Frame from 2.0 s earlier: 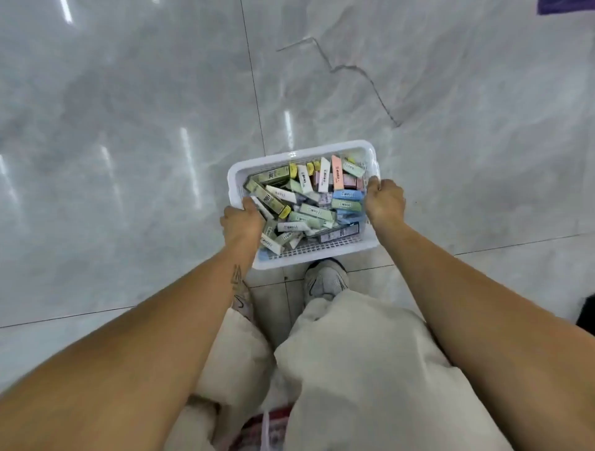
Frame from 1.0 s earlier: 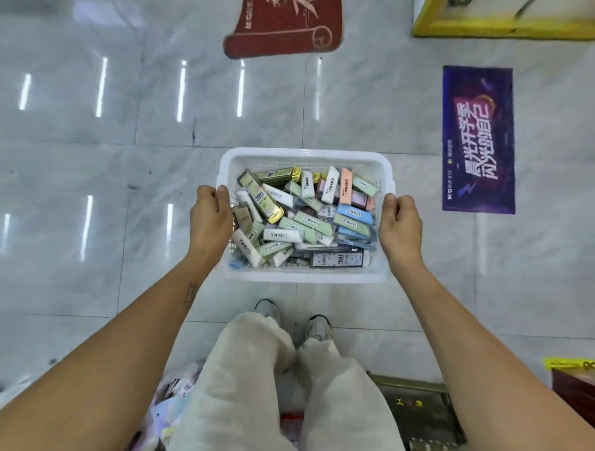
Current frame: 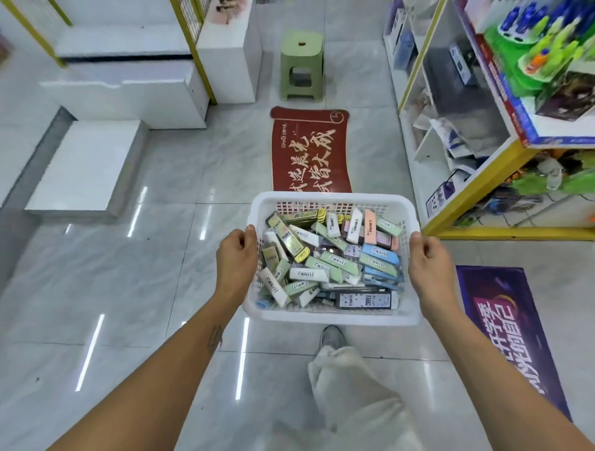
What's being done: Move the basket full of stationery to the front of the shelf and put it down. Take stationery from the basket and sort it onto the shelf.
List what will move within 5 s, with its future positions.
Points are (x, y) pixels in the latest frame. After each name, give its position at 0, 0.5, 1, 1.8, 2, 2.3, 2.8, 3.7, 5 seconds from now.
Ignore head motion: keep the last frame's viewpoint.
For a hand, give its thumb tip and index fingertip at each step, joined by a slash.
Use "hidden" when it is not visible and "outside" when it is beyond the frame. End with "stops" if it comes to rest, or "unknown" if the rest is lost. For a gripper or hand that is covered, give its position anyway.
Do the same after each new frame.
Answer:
white plastic basket of stationery: (332, 259) (340, 98) outside outside outside outside outside (375, 36) (369, 73)
left hand: (250, 225)/(248, 251) (277, 66)/(277, 85) outside outside outside outside outside (380, 18)/(374, 19) (369, 58)/(369, 57)
right hand: (416, 232)/(411, 254) (406, 69)/(401, 86) outside outside outside outside outside (387, 46)/(381, 50) (374, 85)/(372, 89)

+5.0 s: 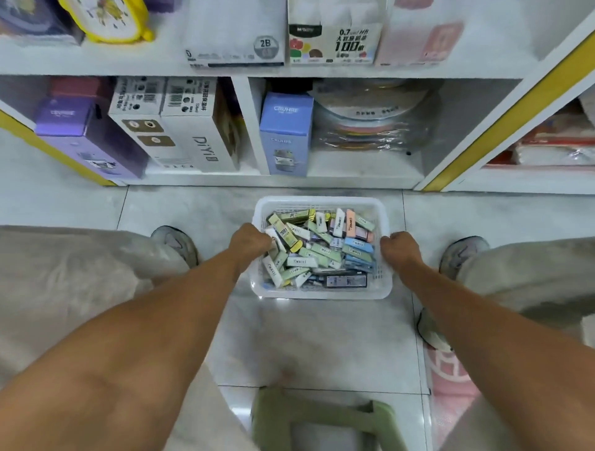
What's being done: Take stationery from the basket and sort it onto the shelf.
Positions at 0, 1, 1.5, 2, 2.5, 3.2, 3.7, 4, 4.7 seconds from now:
bunch of erasers and pencil lead cases: hidden (328, 250) (329, 256) (331, 253) (328, 253) (340, 255) (336, 248) (329, 244) (301, 222)
left hand: (269, 243)/(265, 241) (308, 276)/(316, 236) (315, 269)/(317, 243) (320, 271)/(318, 246) (314, 267)/(322, 240) (337, 284)/(322, 237) (326, 270)/(325, 233) (316, 263)/(318, 239) (303, 238)/(303, 220)
right hand: (385, 240)/(385, 249) (347, 258)/(341, 232) (350, 265)/(342, 237) (355, 260)/(345, 239) (348, 265)/(344, 239) (352, 269)/(340, 239) (352, 261)/(348, 236) (360, 258)/(350, 233) (339, 232)/(338, 201)

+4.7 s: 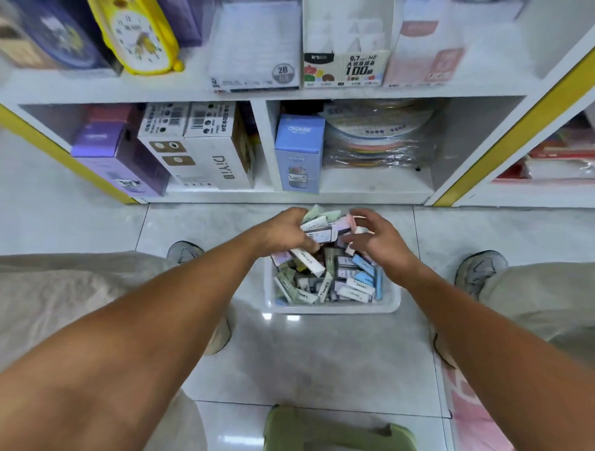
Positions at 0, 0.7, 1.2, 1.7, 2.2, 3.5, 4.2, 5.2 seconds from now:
bunch of erasers and pencil lead cases: (314, 234) (324, 70) outside outside outside outside outside outside
white eraser: hidden (334, 128) outside outside (226, 30) (211, 47) hidden hidden
pale blue pencil lead case: hidden (339, 63) outside outside outside outside outside outside
left hand: (317, 249)/(316, 232) (342, 105)/(339, 84) outside outside outside outside outside outside
right hand: (351, 244)/(350, 214) (351, 135)/(350, 128) outside outside (235, 3)/outside (219, 16)/(221, 28) outside outside

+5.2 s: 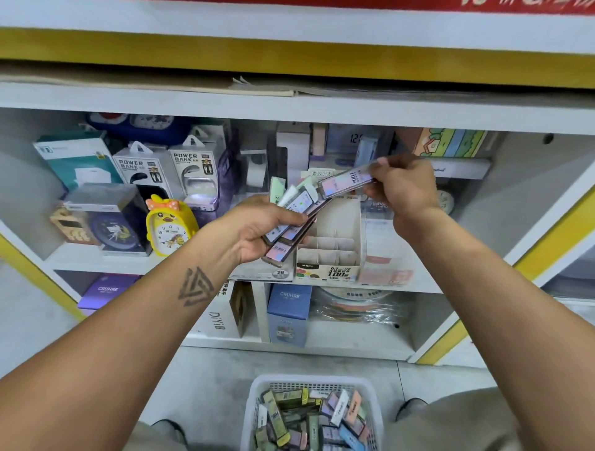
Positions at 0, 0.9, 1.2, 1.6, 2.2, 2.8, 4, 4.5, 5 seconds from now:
bunch of erasers and pencil lead cases: (292, 213) (261, 208) (270, 212) (257, 213) (262, 213) (251, 205) (255, 203) (264, 205) (278, 211)
pink pencil lead case: (348, 179) (307, 216) (305, 223) (305, 223) hidden hidden hidden hidden hidden
pink pencil lead case: hidden (282, 197) (292, 204) (328, 192) (307, 219) hidden hidden hidden hidden
pink pencil lead case: hidden hidden hidden hidden hidden (252, 231) (317, 207) (312, 213) (311, 214)
pale blue pencil lead case: (296, 207) (260, 203) (273, 205) (259, 211) (267, 208) (254, 201) (259, 205) (268, 210) (281, 215)
green eraser: hidden hidden hidden hidden hidden hidden (259, 177) (269, 181) (281, 186)
green eraser: hidden hidden hidden hidden hidden hidden (238, 184) (250, 186) (265, 188)
white eraser: hidden hidden hidden hidden hidden hidden (254, 238) (256, 246) (269, 250)
left hand: (303, 225)/(305, 215) (272, 215)/(275, 208) (287, 224)/(289, 214) (268, 227)/(272, 215) (274, 225)/(278, 213) (267, 216)/(269, 206) (274, 214)/(270, 209) (284, 205)/(282, 206) (290, 204)/(297, 213)
right hand: (377, 165)/(375, 166) (326, 202)/(316, 205) (311, 183)/(315, 188) (342, 174)/(341, 170) (319, 196)/(312, 197) (333, 178)/(334, 177) (327, 191)/(326, 180) (321, 199)/(313, 188) (317, 198)/(308, 189)

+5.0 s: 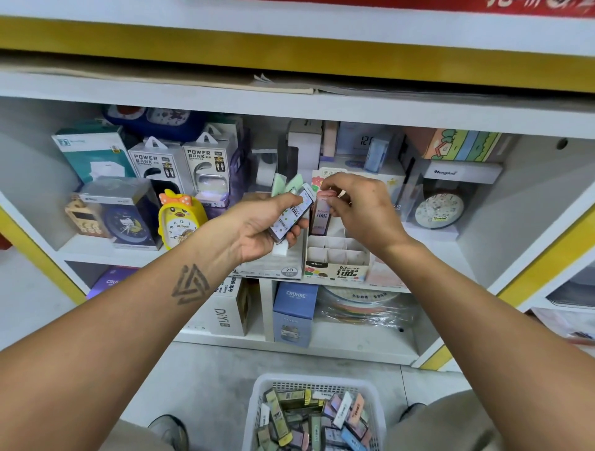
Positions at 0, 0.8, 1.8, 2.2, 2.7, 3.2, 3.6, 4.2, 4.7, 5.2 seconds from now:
bunch of erasers and pencil lead cases: (290, 208) (287, 211) (291, 210) (285, 212) (252, 211) (199, 215) (185, 218) (195, 223) (208, 224) (199, 236)
pale blue pencil lead case: (293, 212) (325, 199) (334, 221) stops
white eraser: hidden hidden hidden (302, 210) (277, 205) (259, 235) (236, 242) stops
green eraser: (294, 184) (293, 184) (302, 189) (299, 187) (263, 188) (212, 193) (200, 202) (218, 202) (246, 209) (256, 242)
green eraser: (278, 185) (277, 186) (288, 191) (275, 187) (242, 185) (189, 188) (175, 188) (190, 194) (206, 191) (204, 205)
white eraser: (280, 246) (287, 239) (282, 246) (278, 244) (247, 241) (193, 242) (180, 244) (189, 245) (206, 240) (197, 242)
left hand: (302, 202)/(309, 211) (300, 194)/(304, 211) (314, 197)/(308, 212) (296, 198)/(305, 214) (262, 199)/(266, 213) (213, 205)/(220, 219) (197, 207)/(196, 219) (208, 210)/(217, 219) (220, 208)/(230, 219) (218, 205)/(220, 218)
right hand: (329, 197)/(320, 188) (352, 177)/(348, 174) (323, 188)/(319, 199) (320, 202)/(315, 193) (278, 218)/(278, 218) (268, 219)/(257, 216) (248, 233)/(246, 230) (249, 219)/(237, 199) (265, 206)/(260, 201) (266, 225)/(258, 223)

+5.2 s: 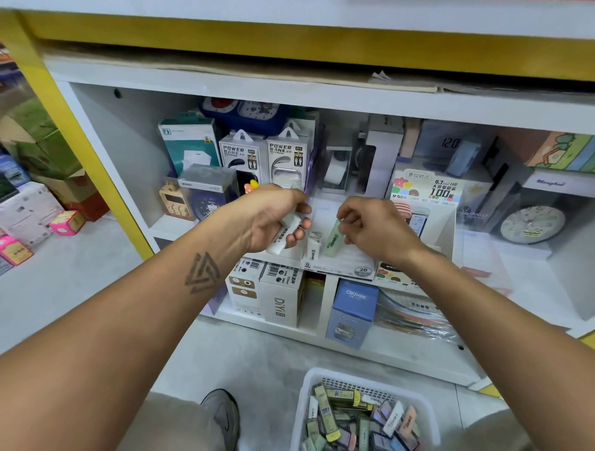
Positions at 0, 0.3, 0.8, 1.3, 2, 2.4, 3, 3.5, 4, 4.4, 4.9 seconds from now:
bunch of erasers and pencil lead cases: (285, 228) (286, 225) (298, 225) (306, 238) hidden hidden hidden hidden hidden hidden hidden
green eraser: (334, 239) (329, 245) (330, 254) (330, 253) (330, 253) (330, 253) (330, 253) (330, 253) (330, 253) (330, 253) hidden
green eraser: (293, 199) (291, 208) (300, 208) (338, 209) (338, 236) (338, 238) (336, 238) (333, 238) (332, 242) (332, 242) hidden
white eraser: (284, 233) (282, 237) (297, 236) (298, 247) (300, 236) (304, 226) (303, 224) (303, 221) (312, 225) (331, 206) (318, 235)
left hand: (305, 200)/(307, 213) (306, 207)/(312, 216) (313, 200)/(325, 213) (343, 229)/(329, 237) (303, 218)/(309, 211) (311, 210)/(307, 210) (303, 216)/(308, 209) (302, 214)/(306, 207) (321, 220)/(319, 210) (309, 229)/(300, 228) (315, 250)/(306, 236)
right hand: (344, 223)/(338, 220) (338, 233)/(331, 233) (337, 241)/(328, 244) (351, 204)/(350, 201) (349, 230)/(344, 229) (349, 233)/(345, 233) (346, 235)/(341, 234) (341, 235)/(337, 233) (336, 212)/(329, 205) (347, 194)/(347, 191) (323, 225)/(320, 223)

